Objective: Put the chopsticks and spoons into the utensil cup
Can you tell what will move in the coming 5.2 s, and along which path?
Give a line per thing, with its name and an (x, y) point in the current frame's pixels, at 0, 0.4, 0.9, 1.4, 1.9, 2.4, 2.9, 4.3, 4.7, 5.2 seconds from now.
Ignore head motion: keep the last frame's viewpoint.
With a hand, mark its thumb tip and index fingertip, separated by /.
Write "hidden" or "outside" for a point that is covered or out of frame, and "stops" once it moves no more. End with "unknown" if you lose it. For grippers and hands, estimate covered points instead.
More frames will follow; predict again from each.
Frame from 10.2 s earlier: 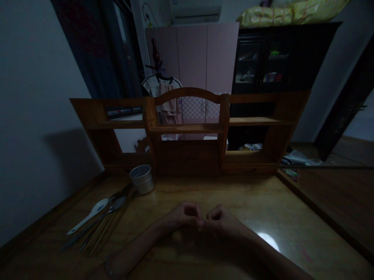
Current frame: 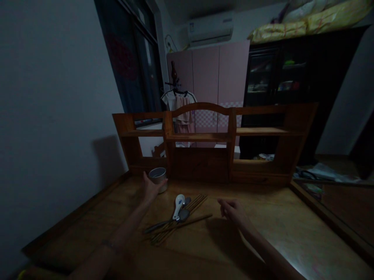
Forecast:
metal utensil cup: (158, 180) (166, 173) (194, 182) (230, 194) stops
bunch of wooden chopsticks: (180, 219) (180, 219) (180, 219) (180, 219) (180, 219) (180, 219) (180, 219) (170, 190) (179, 210) (185, 204)
left hand: (167, 178)/(145, 170) (173, 172)/(161, 167) unknown
right hand: (219, 197)/(223, 215) (223, 195)/(225, 211) (251, 187)/(249, 189) (254, 188)/(253, 185) (215, 210)/(210, 210) (208, 216)/(203, 213) (210, 212)/(208, 215) (208, 206)/(209, 210) (206, 212)/(205, 211) (206, 214)/(204, 210)

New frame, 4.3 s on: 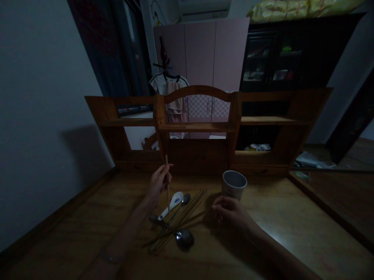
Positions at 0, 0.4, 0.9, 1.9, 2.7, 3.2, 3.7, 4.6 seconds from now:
bunch of wooden chopsticks: (168, 191) (179, 211) (185, 203) (187, 200) (161, 182) (168, 183) (206, 195) (216, 192)
left hand: (171, 167)/(174, 167) (195, 197)/(193, 197) (196, 199)/(195, 199) (199, 204)/(195, 204) (163, 166)/(163, 173) (166, 168)/(168, 167) (210, 198)/(212, 196) (214, 209)/(219, 215)
right hand: (214, 206)/(214, 209) (211, 212)/(209, 209) (210, 214)/(207, 208) (210, 219)/(205, 203) (211, 218)/(206, 199) (211, 218)/(207, 201) (213, 214)/(211, 213) (215, 214)/(213, 215)

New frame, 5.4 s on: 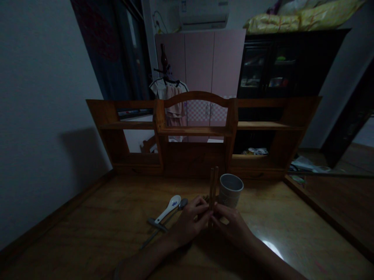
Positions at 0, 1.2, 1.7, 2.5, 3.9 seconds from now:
bunch of wooden chopsticks: (213, 195) (206, 196) (192, 191) (196, 199) (210, 194)
left hand: (212, 212)/(215, 218) (205, 204)/(208, 207) (195, 200)/(194, 194) (192, 207)/(192, 206) (212, 205)/(216, 200)
right hand: (211, 216)/(210, 217) (209, 220)/(210, 222) (216, 211)/(216, 193) (220, 207)/(219, 191) (223, 206)/(220, 197)

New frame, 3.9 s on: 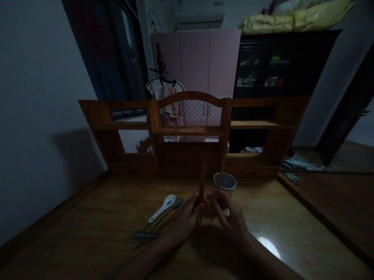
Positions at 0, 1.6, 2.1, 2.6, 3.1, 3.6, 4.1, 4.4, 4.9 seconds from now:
bunch of wooden chopsticks: (202, 192) (205, 193) (207, 192) (207, 191) (207, 192) (207, 192) (207, 192) (206, 206) (207, 198)
left hand: (204, 203)/(208, 198) (209, 210)/(212, 203) unknown
right hand: (215, 204)/(212, 195) (209, 205)/(207, 212) (209, 206)/(209, 213) (209, 204)/(210, 214) (209, 205)/(208, 213) (210, 204)/(210, 216) (211, 205)/(209, 215) (211, 213)/(202, 208) (211, 211)/(204, 212)

